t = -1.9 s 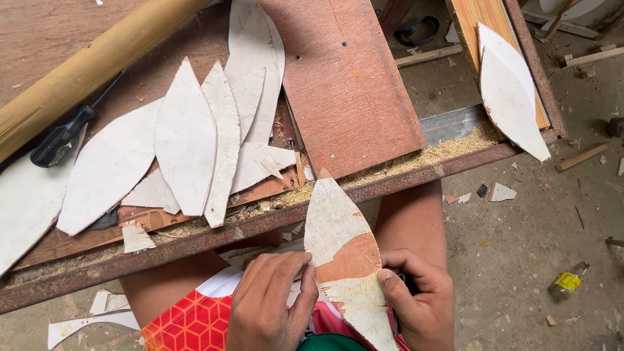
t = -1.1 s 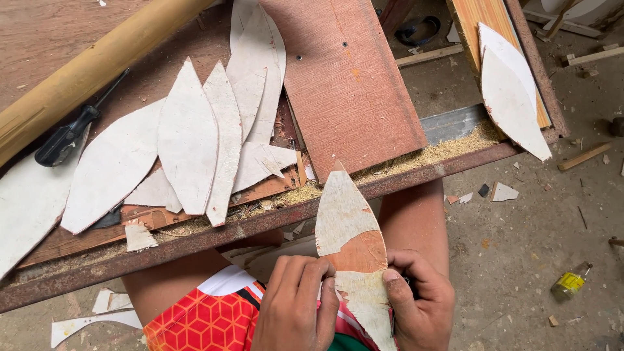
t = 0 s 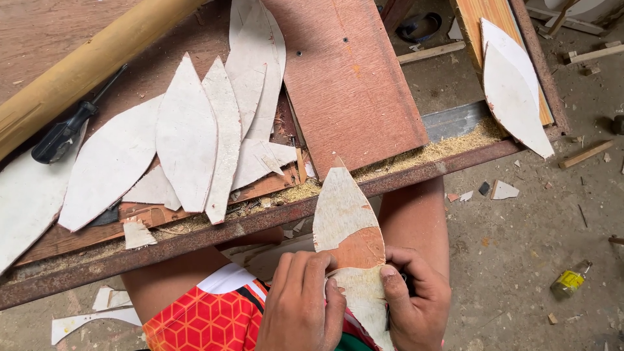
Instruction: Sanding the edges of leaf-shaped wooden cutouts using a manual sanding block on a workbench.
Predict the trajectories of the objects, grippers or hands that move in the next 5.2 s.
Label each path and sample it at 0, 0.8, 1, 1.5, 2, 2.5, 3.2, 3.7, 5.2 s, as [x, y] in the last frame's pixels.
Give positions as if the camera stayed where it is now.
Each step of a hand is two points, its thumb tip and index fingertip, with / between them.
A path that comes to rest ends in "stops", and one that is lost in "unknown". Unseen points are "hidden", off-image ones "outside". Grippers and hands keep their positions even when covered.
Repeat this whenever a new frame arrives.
folded black sandpaper: [408, 283] [399, 283] [398, 282] [396, 283] [395, 280] hidden hidden hidden hidden
left hand: [328, 280]/[333, 270] [326, 283]/[325, 277] [324, 283]/[326, 277] [318, 279]/[323, 278] [321, 279]/[321, 276] [328, 284]/[323, 288] [338, 277]/[327, 281] [340, 280]/[329, 281] [340, 281]/[336, 280]
right hand: [388, 267]/[377, 256] [381, 266]/[370, 254] [380, 265]/[372, 254] [376, 266]/[367, 257] [376, 264]/[367, 254] [373, 265]/[361, 253] [363, 265]/[361, 255] [364, 263]/[362, 255] [380, 248]/[318, 238]

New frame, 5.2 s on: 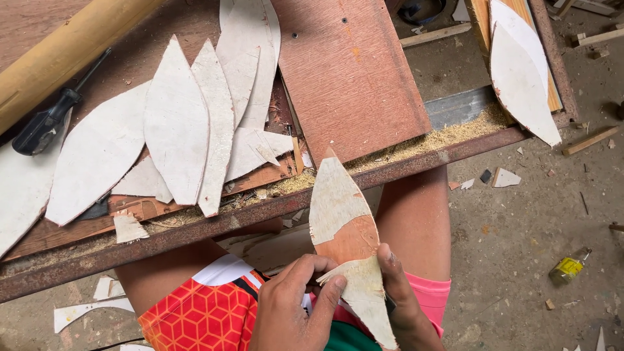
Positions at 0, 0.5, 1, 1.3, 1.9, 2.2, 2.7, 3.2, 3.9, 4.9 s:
white leaf-shaped wooden cutout: [346, 244] [353, 243] [358, 245] [351, 244] [350, 243] [349, 244] [356, 241] [356, 240] [362, 233] [406, 215]
folded black sandpaper: hidden hidden hidden [390, 299] [390, 293] [389, 291] [394, 286] [397, 286] hidden [412, 298]
thin veneer scrap: [363, 291] [367, 290] [364, 292] [363, 290] [363, 287] [363, 288] [370, 288] [371, 292] [367, 308] hidden
left hand: [338, 275]/[334, 274] [343, 277]/[346, 265] [349, 283]/[348, 271] [349, 282]/[346, 274] [347, 279]/[350, 273] [345, 281]/[349, 275] [346, 283]/[350, 280] [364, 300]/[360, 294] [359, 306]/[361, 292] [385, 322]/[381, 301]

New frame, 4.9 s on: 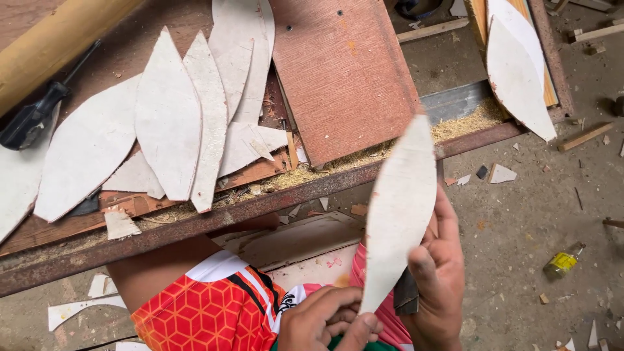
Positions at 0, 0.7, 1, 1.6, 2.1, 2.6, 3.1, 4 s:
white leaf-shaped wooden cutout: [401, 210] [389, 208] [386, 207] [390, 194] [411, 194] [427, 189] [456, 235] [424, 278]
folded black sandpaper: [406, 293] [416, 291] [412, 287] [393, 273] [400, 273] [417, 266] hidden hidden
left hand: [380, 317]/[376, 296] [368, 304]/[365, 313] [362, 299]/[364, 300] [351, 277]/[349, 296] [361, 262]/[361, 288] [378, 259]/[376, 279] [370, 249]/[366, 275] [372, 270]/[369, 285]
right hand: [417, 255]/[430, 181] [400, 231]/[395, 262] [401, 228]/[392, 255] [356, 264]/[355, 272] [369, 255]/[369, 270] [383, 252]/[384, 267] [379, 262]/[383, 257] [385, 288]/[375, 276]

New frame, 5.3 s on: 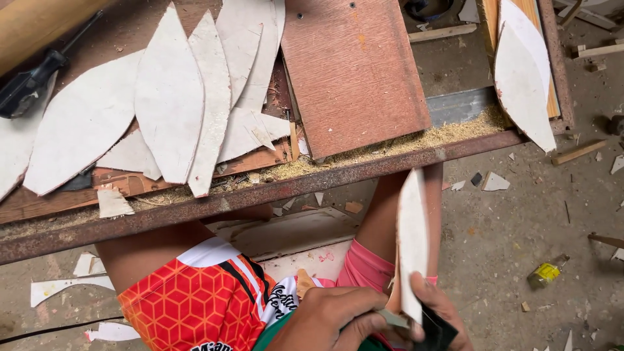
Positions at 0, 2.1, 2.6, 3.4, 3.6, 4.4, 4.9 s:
white leaf-shaped wooden cutout: [411, 244] [342, 258] [335, 247] [327, 254] [297, 257] [272, 265] [267, 258]
folded black sandpaper: [435, 330] hidden hidden hidden [322, 329] [326, 336] [327, 331]
left hand: [389, 318]/[384, 321] [337, 252]/[347, 218] [266, 227]/[325, 220] [304, 218]/[301, 255] [288, 211]/[297, 256] [280, 228]/[290, 256] [267, 222]/[279, 245]
right hand: [414, 275]/[413, 327] [362, 309]/[359, 320] [351, 287]/[342, 305] [316, 310]/[316, 316] [298, 327]/[301, 334] [292, 337]/[304, 340] [298, 325]/[288, 306]

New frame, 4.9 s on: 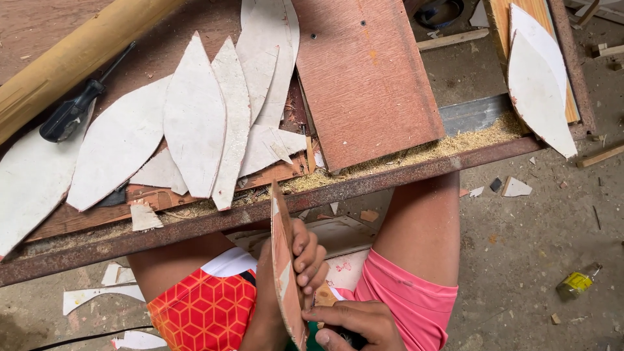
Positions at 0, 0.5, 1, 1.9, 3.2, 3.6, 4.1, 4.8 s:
white leaf-shaped wooden cutout: [286, 265] [275, 265] [301, 229] outside outside outside outside outside
folded black sandpaper: [345, 337] [350, 332] [355, 327] [358, 148] [356, 131] [352, 129] [375, 111] [370, 82]
left hand: [284, 231]/[296, 253] [272, 228]/[287, 250] [305, 228]/[294, 211] [325, 42]/[317, 65] [323, 35]/[314, 65] [315, 29]/[313, 55] [330, 42]/[312, 31] [312, 42]/[309, 28]
right hand: [317, 332]/[306, 313] [337, 349]/[309, 328] [330, 321]/[324, 322] [337, 86]/[327, 95] [337, 85]/[340, 97] [329, 74]/[326, 86] [392, 54]/[362, 55] [381, 85]/[413, 45]

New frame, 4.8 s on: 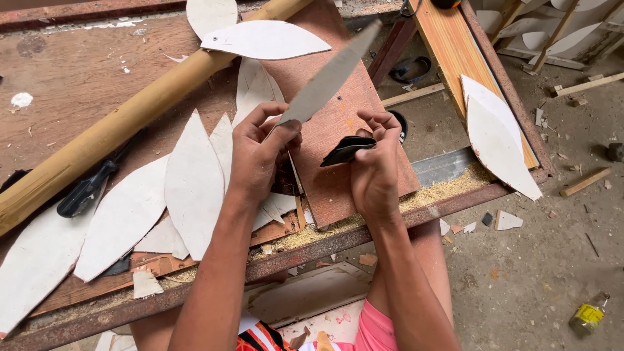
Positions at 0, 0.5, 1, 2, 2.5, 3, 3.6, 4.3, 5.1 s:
white leaf-shaped wooden cutout: [330, 78] [289, 112] [260, 155] [285, 193] [306, 185] [294, 193] [298, 192] [313, 165] [308, 170]
folded black sandpaper: [347, 150] [351, 181] [356, 180] [348, 149] [344, 137] [301, 173] [299, 184] [297, 197] [295, 205]
left hand: [296, 124]/[293, 113] [241, 95]/[248, 93] [272, 111]/[254, 74] [325, 143]/[337, 127] [327, 139]/[338, 130] [328, 141]/[338, 133] [326, 140]/[334, 130] [327, 134]/[330, 133] [322, 135]/[324, 132]
right hand: [356, 153]/[379, 120] [358, 177]/[353, 156] [339, 193]/[350, 152] [296, 194]/[276, 175] [357, 145]/[342, 118] [316, 185]/[297, 164] [316, 191]/[293, 173] [276, 235]/[263, 220] [270, 233]/[252, 237]

